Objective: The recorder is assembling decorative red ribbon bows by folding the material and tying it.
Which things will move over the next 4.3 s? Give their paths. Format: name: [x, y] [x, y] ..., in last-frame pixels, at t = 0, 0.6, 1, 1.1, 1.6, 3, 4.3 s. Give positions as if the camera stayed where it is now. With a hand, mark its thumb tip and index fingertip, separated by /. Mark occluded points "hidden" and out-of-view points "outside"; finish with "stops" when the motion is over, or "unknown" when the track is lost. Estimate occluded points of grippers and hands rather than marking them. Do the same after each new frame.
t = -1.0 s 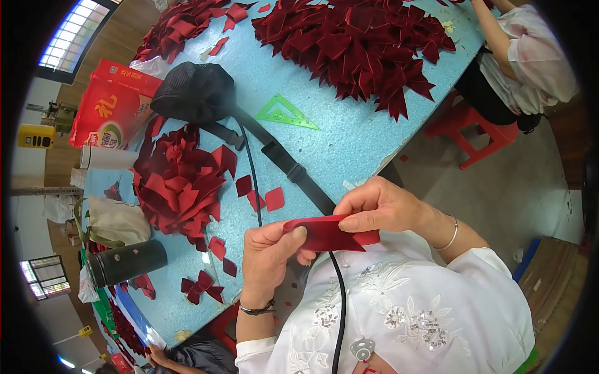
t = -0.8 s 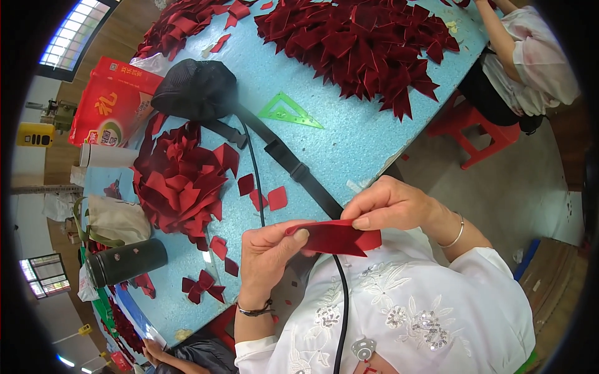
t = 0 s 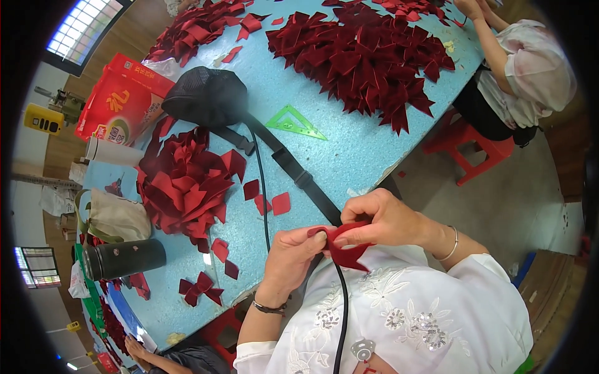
red velvet ribbon strip: [343, 246] [338, 251] [331, 234] [338, 230] [390, 209] [450, 163] [328, 203]
left hand: [321, 233]/[333, 226] [314, 233]/[330, 227] [316, 214]/[332, 214] [325, 213]/[340, 216] [376, 184]/[383, 187] [442, 140]/[440, 149] [296, 184]/[317, 188]
right hand: [344, 244]/[347, 235] [343, 238]/[335, 234] [342, 221]/[339, 210] [347, 223]/[346, 210] [405, 196]/[410, 187] [457, 165]/[463, 152] [324, 229]/[319, 214]

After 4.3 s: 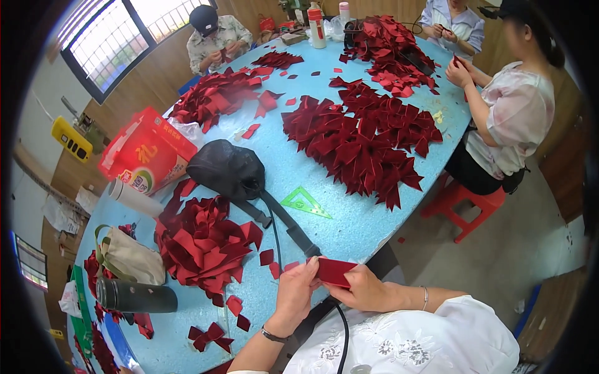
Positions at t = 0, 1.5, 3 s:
red velvet ribbon strip: [334, 272] [338, 257] [343, 271]
left hand: [313, 260]/[326, 262] [322, 250]/[332, 248] [331, 278]/[324, 258]
right hand: [331, 289]/[328, 279] [341, 278]/[332, 265] [342, 266]/[339, 264]

